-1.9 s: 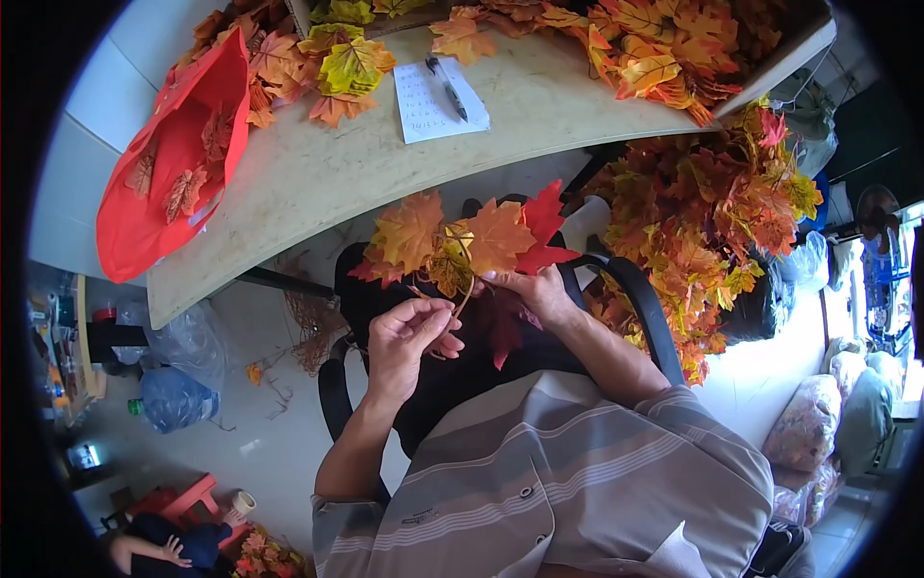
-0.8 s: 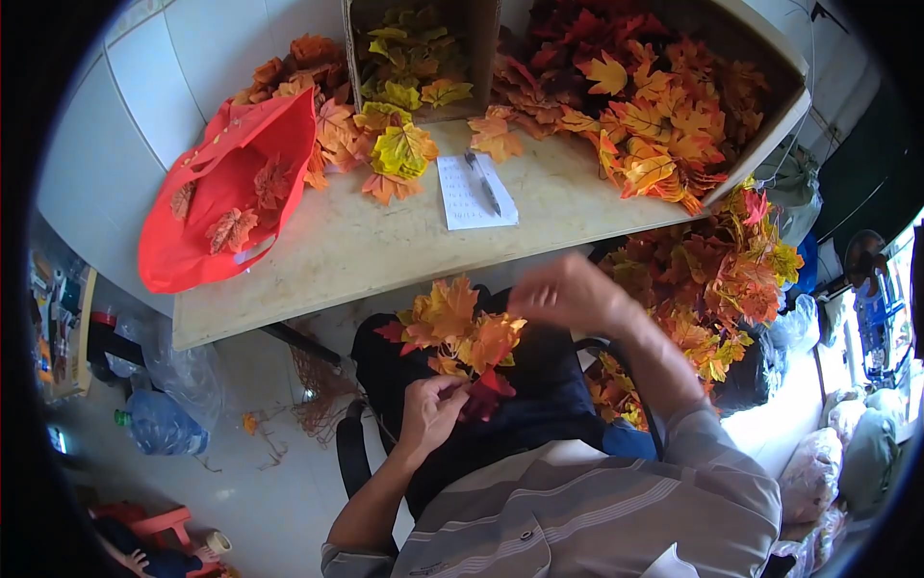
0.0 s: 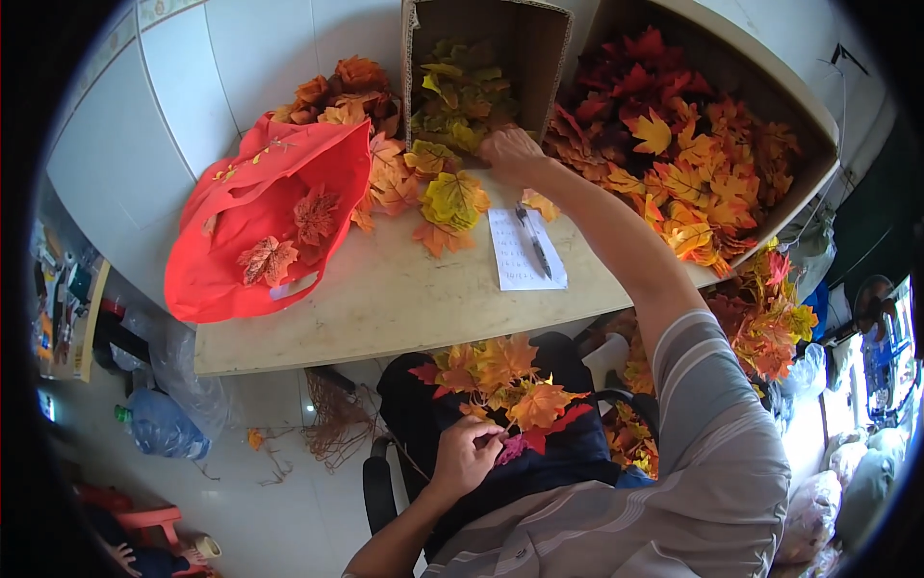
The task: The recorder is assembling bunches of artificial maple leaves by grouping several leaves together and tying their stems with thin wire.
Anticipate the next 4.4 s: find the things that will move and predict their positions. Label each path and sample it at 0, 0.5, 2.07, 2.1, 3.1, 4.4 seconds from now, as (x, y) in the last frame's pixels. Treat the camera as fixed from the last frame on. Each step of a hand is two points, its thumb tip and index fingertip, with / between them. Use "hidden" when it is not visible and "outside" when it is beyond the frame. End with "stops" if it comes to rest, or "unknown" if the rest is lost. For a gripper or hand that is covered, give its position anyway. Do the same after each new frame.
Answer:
bunch of artificial maple leaves: (502, 387) (503, 390) (487, 374) (490, 372) (478, 395) (486, 401)
yellow-green leaf sprig: (468, 136) (480, 139) (596, 312) (586, 349) (534, 456) (527, 463)
left hand: (499, 439)/(502, 430) (500, 440)/(500, 428) (497, 403)/(500, 393) (495, 402)/(499, 391) (480, 429)/(478, 417) (487, 429)/(484, 420)
right hand: (492, 154)/(495, 158) (499, 155)/(499, 155) (643, 308)/(644, 307) (626, 357)/(627, 355) (505, 425)/(500, 412) (511, 443)/(507, 427)

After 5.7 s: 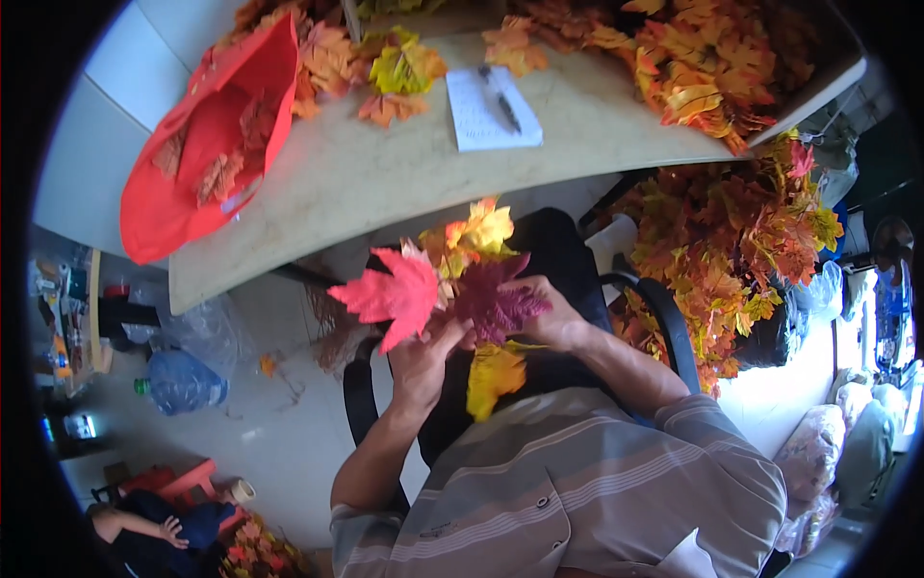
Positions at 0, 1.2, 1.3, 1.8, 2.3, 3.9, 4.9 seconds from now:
yellow-green leaf sprig: (495, 373) (501, 374) (499, 375) (487, 369) (523, 348) (534, 349) (534, 373)
left hand: (463, 320)/(455, 309) (471, 321)/(462, 308) (469, 320)/(461, 307) (458, 316)/(454, 303) (455, 322)/(455, 308) (476, 320)/(484, 314) (468, 321)/(468, 311)
right hand: (490, 328)/(478, 307) (500, 334)/(493, 318) (499, 338)/(493, 322) (499, 332)/(498, 319) (493, 323)/(484, 323) (512, 324)/(493, 320) (510, 348)/(511, 326)

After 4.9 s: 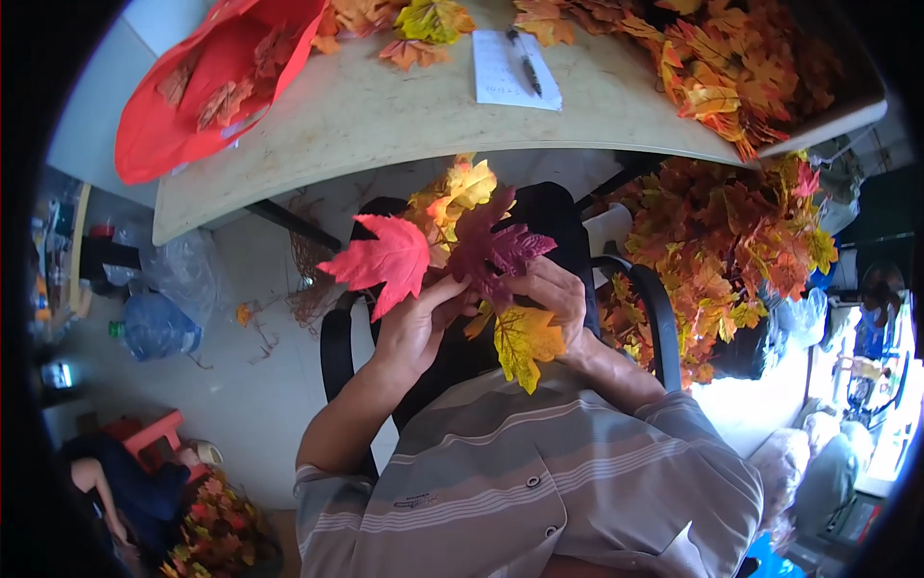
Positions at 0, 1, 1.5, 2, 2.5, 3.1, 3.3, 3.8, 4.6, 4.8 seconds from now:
bunch of artificial maple leaves: (448, 243) (488, 229) (485, 229) (489, 227) (485, 227) (492, 233) (491, 234) (488, 234) (475, 237) (478, 232)
yellow-green leaf sprig: (523, 338) (571, 300) (572, 316) (573, 307) (569, 305) (567, 303) (571, 304) (560, 293) (540, 278) (554, 287)
left hand: (460, 276)/(460, 268) (478, 265)/(482, 253) (486, 272)/(487, 265) (495, 278)/(498, 267) (494, 276)/(495, 271) (501, 282)/(502, 271) (502, 281)/(503, 270) (497, 273)/(495, 276) (493, 274)/(492, 267) (493, 271)/(492, 277)
right hand: (501, 310)/(504, 286) (533, 278)/(531, 263) (523, 295)/(524, 288) (527, 287)/(523, 290) (522, 288)/(517, 289) (525, 287)/(521, 290) (528, 285)/(525, 283) (529, 291)/(526, 278) (516, 274)/(516, 270) (525, 283)/(522, 275)

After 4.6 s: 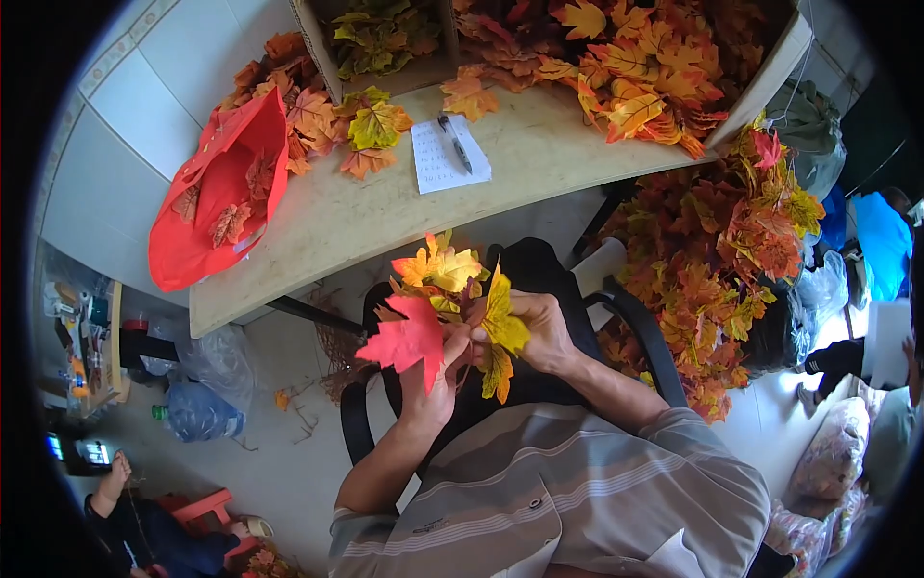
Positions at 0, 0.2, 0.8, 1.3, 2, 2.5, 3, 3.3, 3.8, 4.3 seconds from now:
bunch of artificial maple leaves: (440, 306) (441, 302) (444, 304) (447, 305) (446, 306) (450, 306) (434, 317) (421, 305) stops
yellow-green leaf sprig: (501, 329) (514, 335) (502, 330) (504, 334) (513, 352) (530, 328) (512, 325) (484, 313) (481, 294) (463, 318)
left hand: (461, 333)/(462, 328) (461, 331)/(463, 336) (458, 333)/(462, 331) (460, 329)/(466, 330) (466, 336)/(471, 344) (475, 376)/(490, 377) (457, 382)/(482, 378) (450, 366)/(463, 371) (449, 338)/(465, 340) (437, 324)/(449, 325)
right hand: (479, 331)/(480, 327) (486, 337)/(484, 330) (481, 332)/(477, 323) (482, 336)/(483, 331) (484, 345)/(487, 335) (493, 336)/(493, 333) (476, 336)/(472, 335) (452, 330)/(453, 329) (459, 306)/(458, 304) (331, 227)/(323, 217)

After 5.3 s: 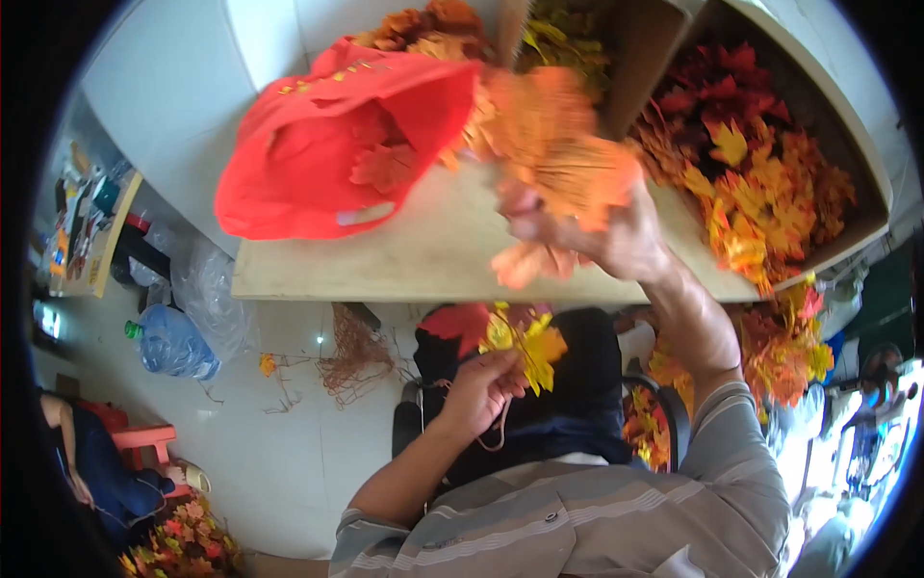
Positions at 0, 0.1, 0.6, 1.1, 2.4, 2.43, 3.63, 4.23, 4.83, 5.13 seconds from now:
bunch of artificial maple leaves: (498, 340) (493, 333) (536, 340) (535, 343) (546, 347) (547, 347) (540, 347) (542, 348) (552, 338) (547, 342)
yellow-green leaf sprig: (534, 350) (525, 333) (565, 351) (567, 355) (563, 363) (564, 363) (578, 357) (581, 366) (591, 346) (584, 344)
speckled orange leaf sprig: (560, 171) (618, 284) (592, 396) (576, 400) (583, 404) (585, 404) (572, 410) (574, 410) (542, 375) (548, 353)
left hand: (505, 356)/(519, 358) (502, 357)/(515, 356) (540, 394)/(543, 387) (543, 404)/(543, 394) (541, 397)/(548, 393) (543, 396)/(551, 392) (542, 386)/(544, 384) (549, 393)/(548, 392) (552, 414)/(548, 404) (541, 406)/(539, 407)
right hand: (524, 243)/(520, 223) (571, 325)/(572, 296) (573, 415)/(574, 393) (561, 410)/(560, 388) (566, 411)/(568, 400) (568, 411)/(570, 399) (565, 402)/(570, 393) (559, 411)/(566, 399) (567, 385)/(568, 377) (567, 374)/(568, 368)

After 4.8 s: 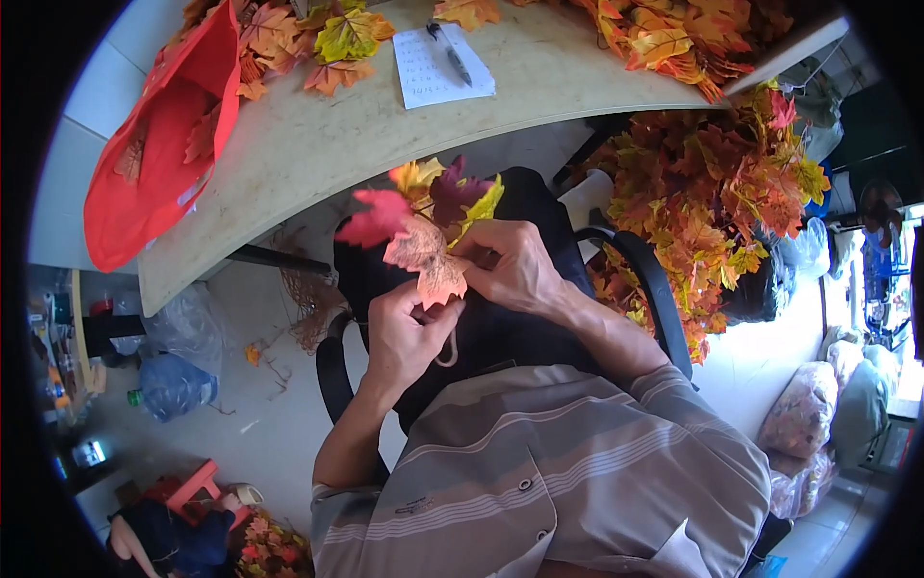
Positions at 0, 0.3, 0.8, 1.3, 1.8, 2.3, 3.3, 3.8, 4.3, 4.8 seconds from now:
bunch of artificial maple leaves: (426, 214) (423, 220) (421, 231) (414, 227) (411, 233) (408, 230) (389, 232) (387, 237) stops
yellow-green leaf sprig: (479, 207) (472, 207) (461, 208) (451, 208) (450, 208) (444, 203) (381, 189) (373, 190) stops
speckled orange leaf sprig: (427, 260) (426, 232) (405, 275) (389, 259) (398, 258) (392, 254) (373, 265) (380, 269) (384, 272) (387, 273)
plain orange leaf sprig: (466, 10) (466, 10) (466, 10) (466, 10) (482, 15) outside (453, 254) (452, 247) (454, 239) (463, 240)
left hand: (459, 302)/(452, 292) (443, 296)/(444, 298) (446, 305)/(449, 308) (411, 272)/(419, 279) (410, 284)/(422, 284) (409, 276)/(418, 272) (408, 280)/(413, 270) (411, 286)/(412, 276) stops
right hand: (463, 262)/(463, 252) (458, 249)/(463, 241) (443, 272)/(450, 263) (521, 1)/outside (514, 3)/(518, 0) (518, 20)/(512, 14) (451, 279)/(446, 277) stops

